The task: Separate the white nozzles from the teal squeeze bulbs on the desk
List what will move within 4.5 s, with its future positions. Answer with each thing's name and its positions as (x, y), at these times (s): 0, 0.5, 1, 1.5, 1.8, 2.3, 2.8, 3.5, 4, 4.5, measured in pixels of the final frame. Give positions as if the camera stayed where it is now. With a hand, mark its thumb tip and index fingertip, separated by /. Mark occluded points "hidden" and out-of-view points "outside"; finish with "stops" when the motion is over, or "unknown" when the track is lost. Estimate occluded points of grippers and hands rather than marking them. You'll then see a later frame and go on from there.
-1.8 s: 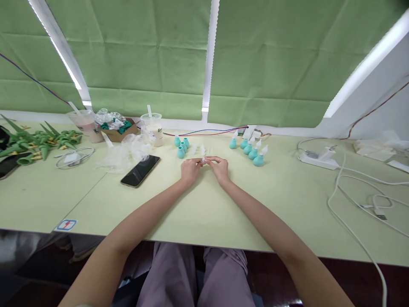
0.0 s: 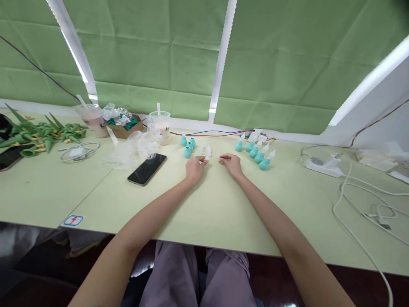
teal squeeze bulb: (183, 142) (183, 142) (183, 142) (183, 142) (183, 142) (183, 142) (183, 142) (183, 142) (182, 132) (204, 163)
small white nozzle insert: (183, 134) (183, 134) (183, 134) (183, 134) (183, 134) (183, 134) (183, 134) (183, 134) (193, 143) (205, 153)
left hand: (206, 160)/(207, 159) (208, 161)/(208, 160) (209, 162)/(209, 160) (207, 161)/(208, 163) (205, 159)/(205, 162) (200, 155)/(201, 150) (187, 151)/(188, 145) (178, 140)/(177, 133) (183, 130)/(181, 128) (204, 154)/(199, 162)
right hand: (221, 159)/(219, 157) (221, 153)/(218, 152) (216, 153)/(212, 152) (217, 151)/(211, 147) (208, 163)/(201, 158) (211, 154)/(210, 154) (210, 156)/(210, 156) (214, 152)/(213, 149) (216, 150)/(213, 147) (208, 152)/(205, 152)

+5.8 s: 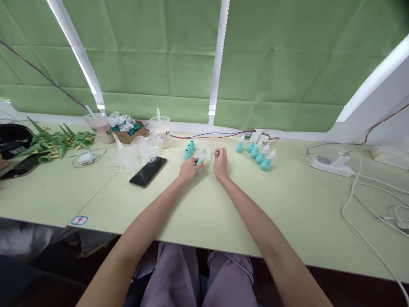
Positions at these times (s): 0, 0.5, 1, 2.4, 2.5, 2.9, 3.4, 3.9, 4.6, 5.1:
teal squeeze bulb: (199, 165) (199, 163) (200, 163) (201, 164) (201, 164) (200, 162) (199, 160) (196, 154) (175, 151) (175, 151)
left hand: (202, 162)/(200, 167) (201, 162)/(199, 166) (203, 163)/(201, 166) (204, 163)/(202, 165) (204, 163)/(202, 165) (203, 163)/(202, 160) (204, 161)/(201, 158) (200, 154)/(197, 159) (178, 148)/(177, 149) (177, 149)/(175, 150)
right hand: (217, 151)/(214, 152) (222, 157)/(219, 159) (223, 156)/(219, 156) (221, 157)/(220, 158) (220, 157)/(220, 157) (204, 155)/(203, 153) (203, 157)/(204, 154) (203, 149)/(202, 149) (198, 157)/(199, 155) (199, 152)/(202, 148)

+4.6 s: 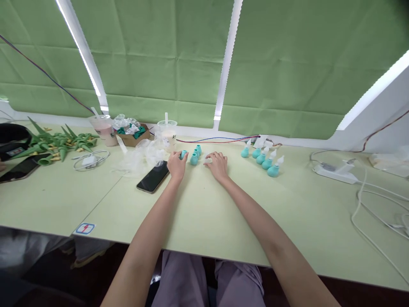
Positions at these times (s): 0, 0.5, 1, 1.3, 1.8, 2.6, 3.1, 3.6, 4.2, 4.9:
teal squeeze bulb: (183, 155) (183, 155) (189, 143) (190, 146) stops
teal squeeze bulb: (245, 153) (245, 153) (245, 153) (245, 153) (245, 153) (245, 153) (245, 153) (245, 153) (214, 162) (193, 156)
white nozzle: (248, 144) (248, 144) (248, 144) (248, 144) (248, 144) (248, 144) (248, 144) (248, 143) (223, 157) (233, 164)
left hand: (186, 153)/(184, 154) (186, 153)/(183, 154) (192, 142)/(189, 140) (193, 146)/(191, 144) (192, 149)/(188, 144) (192, 150)/(189, 144) (186, 144)/(180, 138) (201, 162)/(205, 160) (218, 167)/(215, 156) (202, 152)/(198, 150)
right hand: (206, 161)/(206, 159) (208, 157)/(210, 153) (231, 161)/(226, 161) (227, 162)/(223, 163) (225, 162)/(221, 157) (224, 162)/(219, 158) (235, 162)/(231, 154) (248, 140)/(257, 131) (225, 157)/(223, 154) (234, 163)/(231, 159)

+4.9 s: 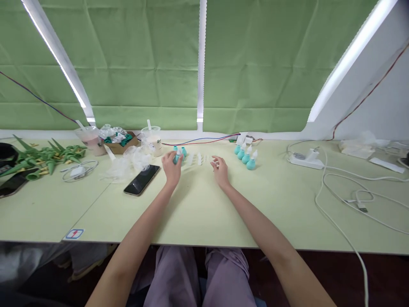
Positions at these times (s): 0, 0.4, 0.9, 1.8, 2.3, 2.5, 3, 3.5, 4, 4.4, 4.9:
teal squeeze bulb: (176, 159) (169, 154) (172, 156) stops
white nozzle: (213, 162) (212, 163) (211, 163) (206, 161) (199, 166) (200, 166) (200, 165) (201, 165) stops
small white nozzle insert: (178, 152) (169, 147) (170, 148) stops
left hand: (182, 154)/(179, 153) (171, 148)/(169, 149) (173, 151)/(170, 151) (200, 162)/(201, 155) (198, 167)/(200, 165) stops
right hand: (213, 161)/(211, 157) (212, 162)/(210, 162) (211, 162)/(209, 162) (207, 162)/(207, 161) (201, 166)/(200, 165) (202, 165)/(201, 164) (203, 165)/(202, 164) (203, 164)/(202, 165) (203, 165)/(202, 165) (203, 166)/(204, 165) (206, 164)/(205, 164)

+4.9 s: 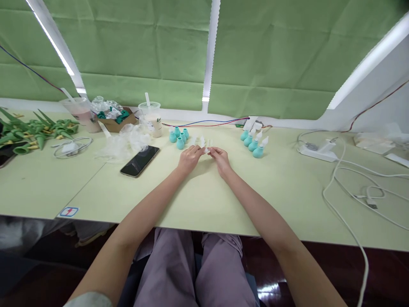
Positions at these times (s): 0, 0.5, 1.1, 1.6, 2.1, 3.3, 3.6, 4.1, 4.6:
teal squeeze bulb: (173, 137) (173, 137) (173, 137) (173, 137) (173, 137) (173, 137) (173, 137) (173, 137) (163, 130)
white nozzle: (206, 150) (199, 146) (200, 148) (201, 147) (198, 145) (202, 148) stops
small white nozzle insert: (172, 130) (172, 130) (172, 130) (172, 130) (172, 130) hidden hidden hidden (161, 122)
left hand: (203, 151)/(204, 149) (197, 148)/(200, 147) (198, 149)/(198, 149) (198, 149)/(198, 149) (197, 147)/(196, 149) (173, 138)/(176, 136) (170, 139)/(171, 136) (169, 138)/(164, 133) (166, 127)/(164, 127)
right hand: (209, 148)/(208, 148) (213, 145)/(212, 147) (207, 146)/(206, 147) (208, 146)/(206, 146) (203, 145)/(197, 140) (203, 149)/(203, 145) (203, 150)/(203, 150) (205, 145)/(205, 144) (207, 146)/(204, 143)

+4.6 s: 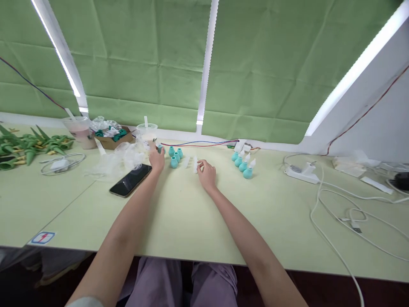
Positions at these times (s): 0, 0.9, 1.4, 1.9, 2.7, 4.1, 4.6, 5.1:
teal squeeze bulb: (159, 150) (189, 172) (189, 171) (186, 169) (187, 170) (189, 167) (173, 157) (164, 158)
small white nozzle insert: (158, 142) (193, 165) (194, 165) (191, 163) (192, 163) (193, 165) (203, 161) (187, 169)
left hand: (163, 148)/(161, 147) (191, 173)/(189, 170) (190, 172)/(190, 169) (189, 170)/(188, 166) (190, 171)/(189, 167) (192, 169)/(189, 167) (177, 156)/(174, 153) (168, 157)/(165, 154)
right hand: (200, 167)/(197, 164) (194, 167)/(194, 167) (198, 166)/(196, 168) (217, 161)/(215, 161) (207, 166)/(205, 168) (193, 166)/(193, 163) (202, 159)/(204, 156) (187, 168)/(186, 166)

